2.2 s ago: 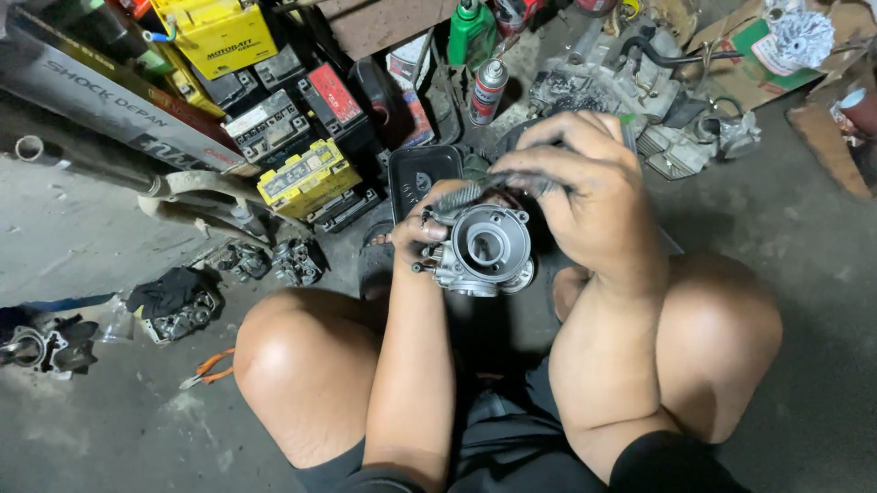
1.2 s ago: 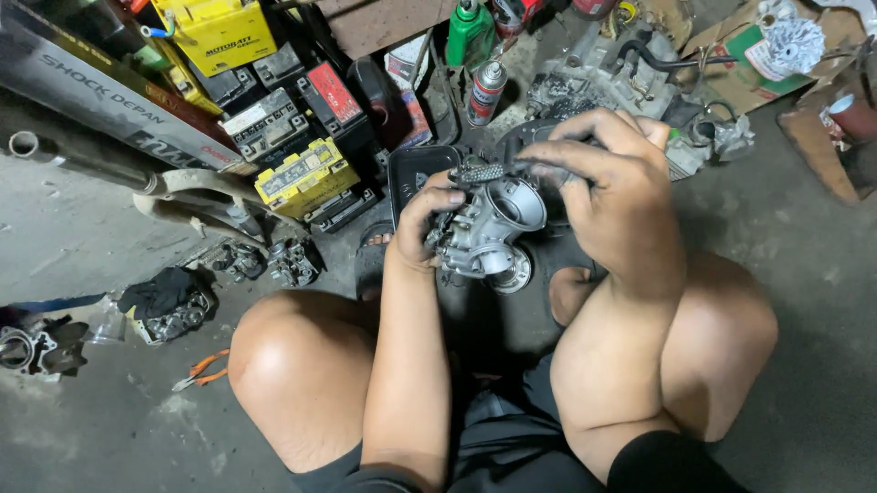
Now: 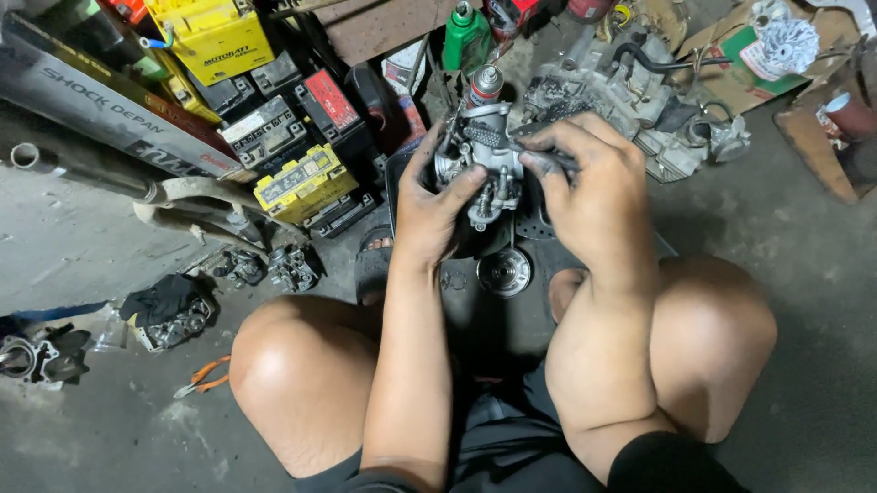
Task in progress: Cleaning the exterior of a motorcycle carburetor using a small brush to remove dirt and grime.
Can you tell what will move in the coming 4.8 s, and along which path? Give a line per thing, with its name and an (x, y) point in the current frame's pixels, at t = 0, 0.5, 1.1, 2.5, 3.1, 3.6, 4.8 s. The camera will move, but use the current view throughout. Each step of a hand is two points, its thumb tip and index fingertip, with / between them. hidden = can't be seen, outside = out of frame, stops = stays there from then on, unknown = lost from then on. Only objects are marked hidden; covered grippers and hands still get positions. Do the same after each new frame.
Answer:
silver motorcycle carburetor: (484, 164) (472, 172) (470, 180) (475, 187) (467, 182) (463, 182) (467, 175)
small dark toothbrush: (523, 148) (526, 141) (517, 153) (526, 169) (513, 167) (525, 161) (501, 163)
left hand: (480, 177)/(451, 126) (488, 194)/(439, 124) (450, 161)/(435, 121) (409, 139)/(446, 126) (413, 143)/(432, 118) (411, 142)/(424, 117) (433, 144)/(422, 120)
right hand: (535, 163)/(528, 143) (541, 156)/(539, 138) (529, 164)/(523, 148) (533, 178)/(528, 162) (526, 178)/(526, 163) (540, 171)/(535, 154) (513, 172)/(505, 154)

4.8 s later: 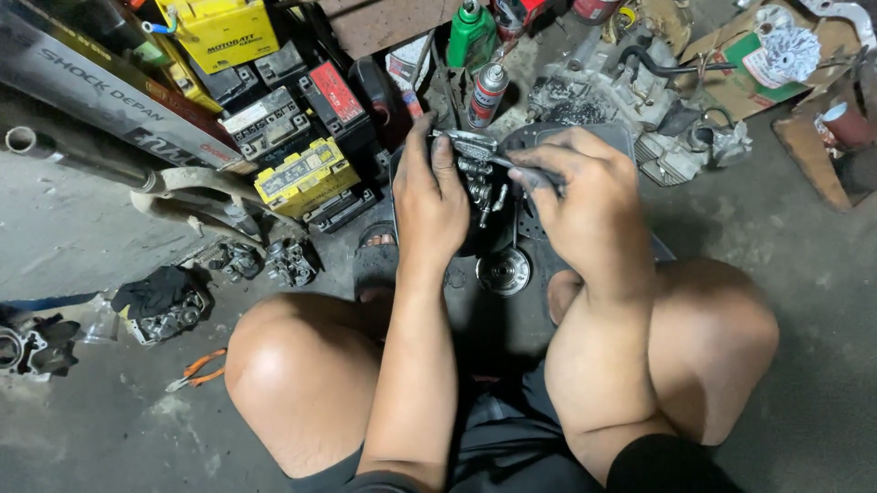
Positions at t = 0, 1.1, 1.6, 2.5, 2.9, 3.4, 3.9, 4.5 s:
small dark toothbrush: (511, 164) (521, 169) (521, 167) (531, 171) (539, 172) (543, 181) (540, 185) (545, 161)
left hand: (442, 143)/(432, 119) (445, 143)/(424, 117) (457, 142)/(437, 115) (441, 157)/(442, 111) (437, 158)/(438, 113) (441, 151)/(435, 111) (438, 152)/(424, 110) (403, 140)/(428, 120)
right hand: (523, 174)/(516, 156) (541, 183)/(536, 171) (536, 179)/(531, 167) (537, 172)/(530, 165) (546, 174)/(540, 166) (548, 182)/(546, 172) (554, 198)/(545, 177) (561, 179)/(558, 158)

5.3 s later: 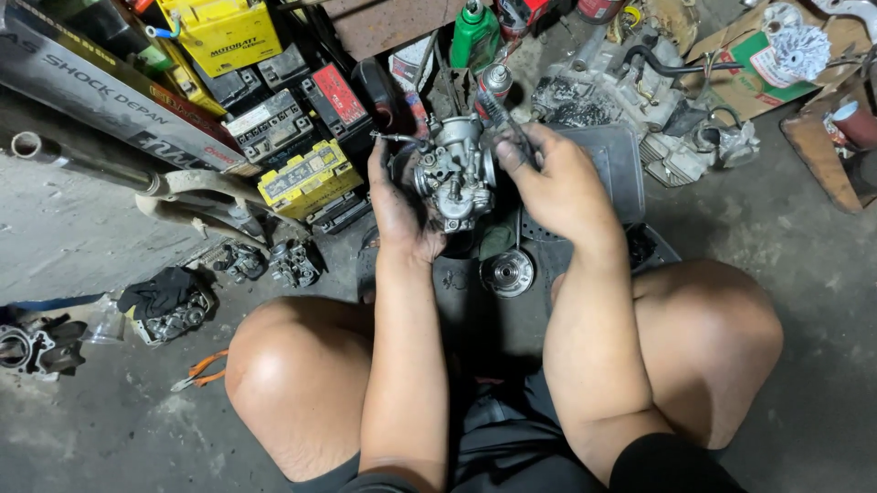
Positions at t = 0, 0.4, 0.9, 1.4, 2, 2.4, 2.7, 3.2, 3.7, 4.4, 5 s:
silver motorcycle carburetor: (451, 174) (439, 160) (439, 156) (429, 158) (455, 176) (458, 178) (460, 177) (459, 178) (456, 175) stops
small dark toothbrush: (513, 134) (506, 171) (498, 167) (489, 164) (494, 154) (503, 154) (504, 153) (502, 152) (502, 152) (504, 159) (513, 159)
left hand: (376, 137)/(421, 138) (389, 137)/(421, 129) (396, 137)/(402, 117) (373, 142)/(392, 120) (457, 159)/(419, 138) (471, 162)/(426, 134) (480, 165)/(433, 133) (476, 162)/(428, 135) (477, 163)/(427, 136) (484, 163)/(429, 135) (486, 161)/(420, 131)
right hand: (505, 148)/(506, 143) (506, 178)/(505, 167) (475, 211)/(490, 171) (498, 176)/(499, 164) (504, 154)/(504, 147) (509, 153)/(511, 146) (510, 155)/(513, 148) (509, 155)/(511, 151) (514, 156)/(515, 150) (513, 162)/(511, 156) (528, 165)/(525, 161)

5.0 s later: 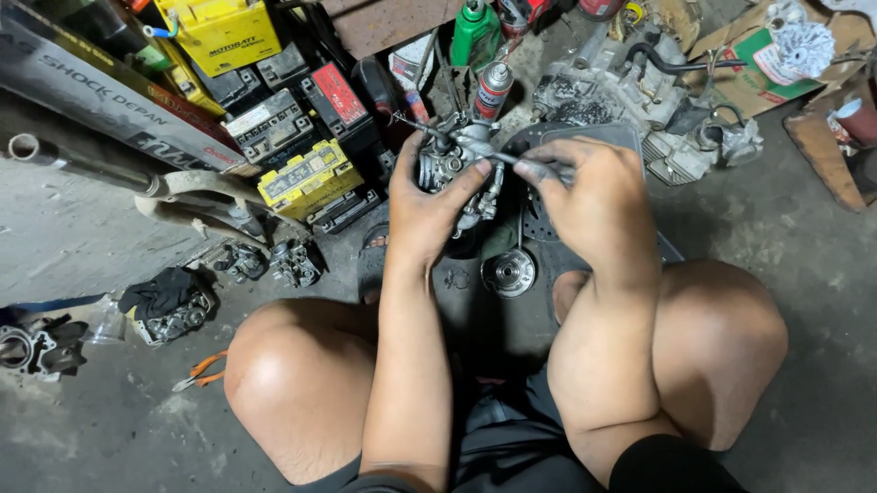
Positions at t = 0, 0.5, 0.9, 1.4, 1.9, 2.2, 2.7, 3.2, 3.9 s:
small dark toothbrush: (514, 160) (530, 157) (515, 163) (520, 165) (512, 181) (504, 172) (517, 171) (512, 185) (513, 180)
left hand: (487, 162)/(419, 132) (490, 163)/(424, 127) (508, 178)/(439, 121) (504, 179)/(436, 114) (484, 180)/(419, 111) (486, 187)/(415, 107) (485, 193)/(417, 107) stops
right hand: (529, 166)/(526, 163) (542, 164)/(544, 162) (534, 171)/(529, 166) (536, 169)/(531, 164) (528, 183)/(525, 177) (517, 177)/(512, 174) (527, 174)/(518, 173) (523, 186)/(517, 189) (526, 182)/(517, 181)

